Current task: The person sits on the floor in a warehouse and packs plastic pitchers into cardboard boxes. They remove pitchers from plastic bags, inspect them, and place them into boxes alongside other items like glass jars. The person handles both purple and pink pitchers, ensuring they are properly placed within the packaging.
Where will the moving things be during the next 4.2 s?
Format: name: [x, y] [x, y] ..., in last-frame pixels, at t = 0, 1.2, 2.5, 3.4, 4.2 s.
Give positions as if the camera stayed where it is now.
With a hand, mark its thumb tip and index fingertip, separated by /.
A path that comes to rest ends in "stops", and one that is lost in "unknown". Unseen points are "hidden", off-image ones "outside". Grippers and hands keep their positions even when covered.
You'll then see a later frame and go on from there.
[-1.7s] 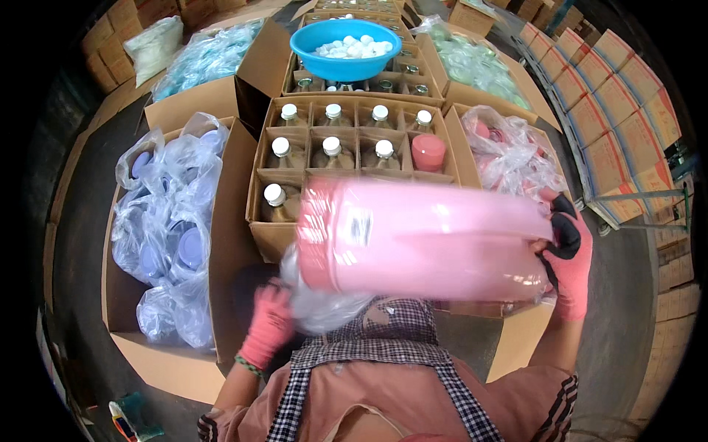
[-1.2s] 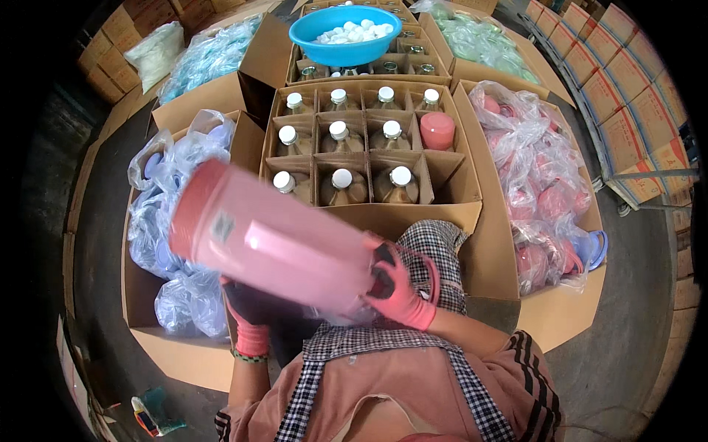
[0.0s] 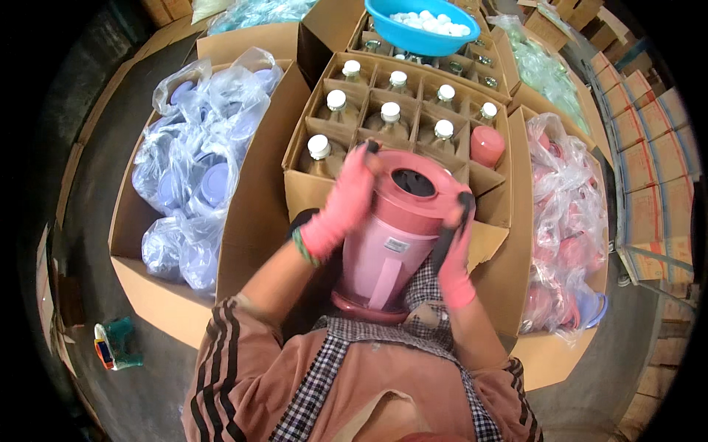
pink thermos pitcher body: [385, 252] [396, 238] stops
round pink base cap with black center: [414, 188] [371, 104] [316, 130] [317, 145] [412, 108]
silvered glass thermos liner: [442, 184] [442, 184] [490, 101] [415, 151] [406, 190]
left hand: [385, 182]/[385, 161] [357, 138]/[352, 122] [330, 122]/[363, 112] [344, 134]/[366, 131] [357, 98]/[355, 77]
right hand: [456, 209]/[458, 185] [495, 140]/[488, 142] [581, 187]/[568, 177] [434, 171]/[451, 136] [501, 103]/[448, 98]

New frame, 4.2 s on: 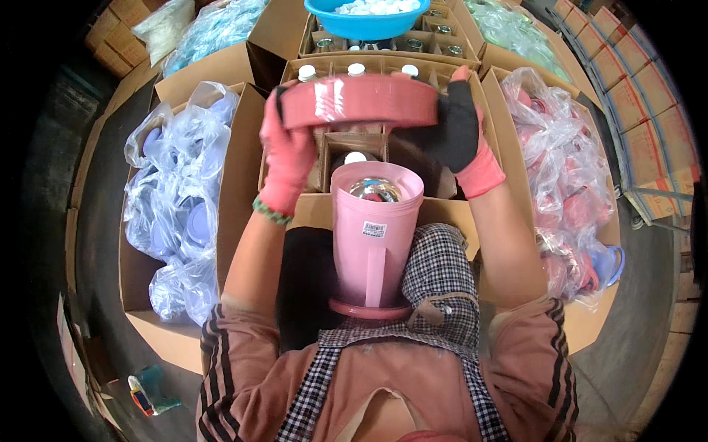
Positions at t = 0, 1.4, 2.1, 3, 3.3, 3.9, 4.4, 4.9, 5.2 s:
pink thermos pitcher body: [374, 243] [383, 249] [385, 251] [399, 248] [373, 242] [369, 246] [372, 274] [363, 271] [360, 272]
round pink base cap with black center: [360, 104] [386, 179] [383, 182] [397, 182] [371, 179] [372, 183] [400, 213] stops
left hand: [301, 110]/[293, 89] [355, 229]/[360, 168] [354, 236]/[359, 185] [386, 231]/[374, 190] [317, 162]/[319, 151] [333, 150]/[341, 151] [352, 157]/[386, 170] [356, 158]/[387, 168] [359, 159]/[385, 170]
right hand: [455, 71]/[397, 82] [409, 231]/[413, 181] [425, 213]/[425, 167] [442, 148]/[421, 143] [434, 170]/[427, 163] [418, 166]/[409, 164] [433, 211]/[420, 197] [395, 203]/[412, 203] [415, 219]/[409, 211]

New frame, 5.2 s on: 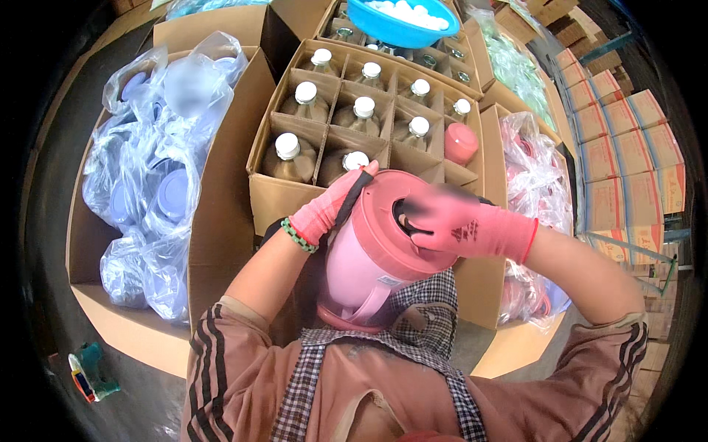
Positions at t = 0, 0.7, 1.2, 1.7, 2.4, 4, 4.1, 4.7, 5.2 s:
pink thermos pitcher body: [363, 276] [380, 260] [473, 263] [487, 266] [415, 301] [356, 221] [353, 215] [407, 187] [336, 268]
round pink base cap with black center: [403, 223] [401, 206] [538, 206] [555, 224] hidden hidden hidden hidden hidden
clear plastic bag: hidden hidden [341, 266] [308, 172] [378, 127] [350, 200] [345, 199] [477, 117] [337, 281]
left hand: [374, 162]/[393, 177] [363, 151]/[385, 169] [322, 211]/[319, 205] [249, 165]/[254, 159] [323, 266]/[326, 228] [301, 333]/[314, 322] [300, 333]/[314, 321] [366, 288]/[365, 253] [389, 281]/[334, 132]
right hand: [428, 234]/[424, 225] [418, 306]/[416, 301] [496, 295]/[484, 312] [501, 317]/[479, 334] [504, 164]/[487, 139] [379, 292]/[375, 278] [376, 285]/[374, 273] [477, 221]/[483, 196] [361, 311]/[373, 281]

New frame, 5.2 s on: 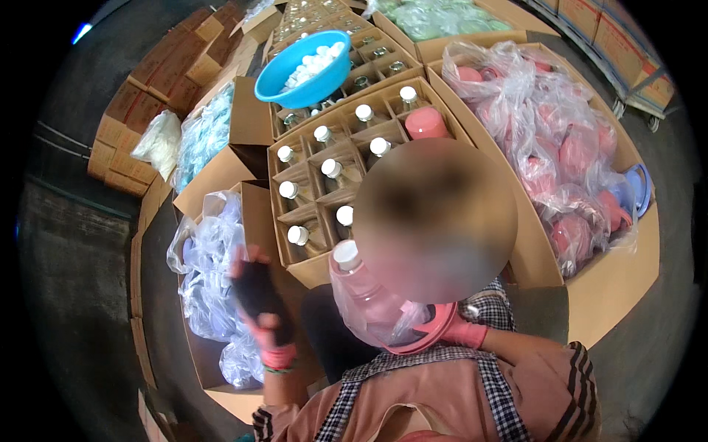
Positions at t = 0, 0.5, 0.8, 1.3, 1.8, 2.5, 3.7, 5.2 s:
pink thermos pitcher body: [378, 304] [379, 292] [399, 287] [382, 296] [351, 308] [316, 305] [286, 347] [180, 400]
pink cup-shaped lid: [426, 125] [418, 128] [424, 128] [338, 243] [241, 307] [273, 245] [271, 282] [158, 416]
clear plastic bag: [376, 315] [392, 273] [410, 264] [388, 290] [339, 319] [306, 325] [299, 356] [169, 395]
left hand: [271, 320]/[238, 252] [423, 126]/[387, 115] [436, 127]/[401, 113] [328, 257]/[318, 218] [248, 355]/[213, 276] [380, 356]/[359, 314] [294, 363]/[247, 343] [138, 426]/[140, 432]
right hand: [410, 331]/[411, 300] [418, 334]/[418, 306] [434, 345]/[436, 318] [408, 336]/[409, 311] [387, 343]/[384, 308] [401, 328]/[395, 303] [362, 327]/[346, 296] [429, 211]/[433, 199]

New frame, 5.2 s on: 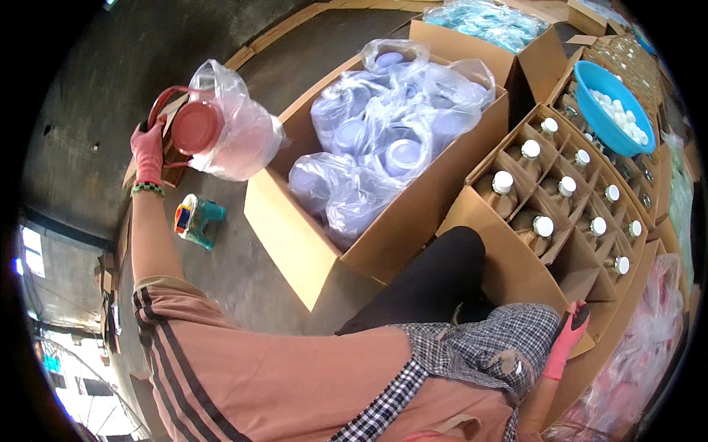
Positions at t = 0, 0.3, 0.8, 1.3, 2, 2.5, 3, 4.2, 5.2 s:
pink thermos pitcher body: [238, 138] [262, 135] [267, 144] [299, 148] [322, 166] stops
pink cup-shaped lid: [198, 127] [206, 117] [223, 131] [288, 149] stops
clear plastic bag: [236, 124] [256, 121] [266, 138] [303, 143] [324, 164] stops
purple thermos pitcher: [317, 182] [317, 182] [317, 182] [317, 182] [318, 182] [294, 184] [319, 117] [529, 250] [537, 292]
clear plastic bag: [320, 179] [320, 179] [320, 179] [320, 179] [322, 179] [298, 181] [318, 110] [523, 272] [493, 349]
left hand: [163, 115]/[157, 121] [181, 101]/[177, 106] [212, 111]/[211, 117] [281, 149]/[277, 142] [341, 183]/[345, 176] [321, 183]/[325, 183] [271, 59]/[261, 43] [432, 310]/[446, 283] [459, 327]/[486, 290]
right hand: [573, 305]/[579, 301] [574, 303]/[580, 300] [565, 306]/[571, 305] [568, 304]/[574, 305] [553, 281]/[559, 282] [553, 286]/[555, 287] [561, 296]/[568, 293] [531, 330]/[560, 316] [542, 356]/[589, 327]

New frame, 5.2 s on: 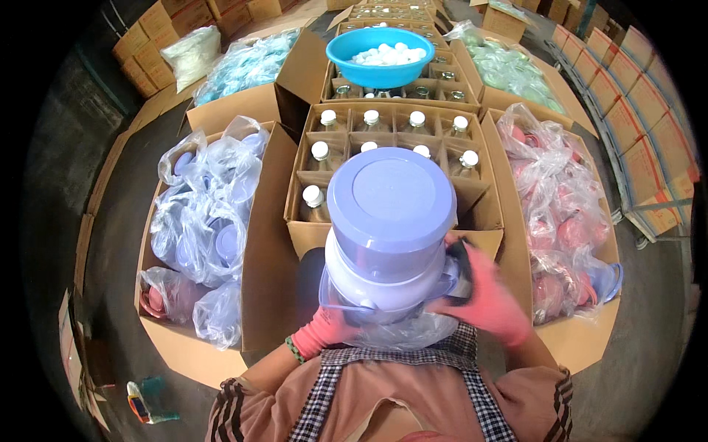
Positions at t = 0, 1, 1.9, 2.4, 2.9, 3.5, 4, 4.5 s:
purple thermos pitcher: [389, 254] [420, 262] [416, 229] [405, 237] [407, 237] [378, 244] stops
clear plastic bag: [396, 323] [488, 248] [448, 164] [439, 159] [281, 216] [274, 232] [293, 277] [293, 277]
left hand: [369, 327]/[361, 285] [354, 328]/[331, 256] [373, 325]/[365, 283] [402, 146]/[394, 122] [288, 287]/[295, 289] [267, 295]/[258, 285] [293, 249]/[286, 228] [352, 183]/[346, 160]
right hand: [433, 295]/[453, 238] [432, 301]/[453, 277] [417, 303]/[413, 293] [376, 319]/[367, 304] [383, 324]/[378, 313] [366, 331]/[361, 318] [442, 218]/[458, 194] [429, 175]/[412, 175]

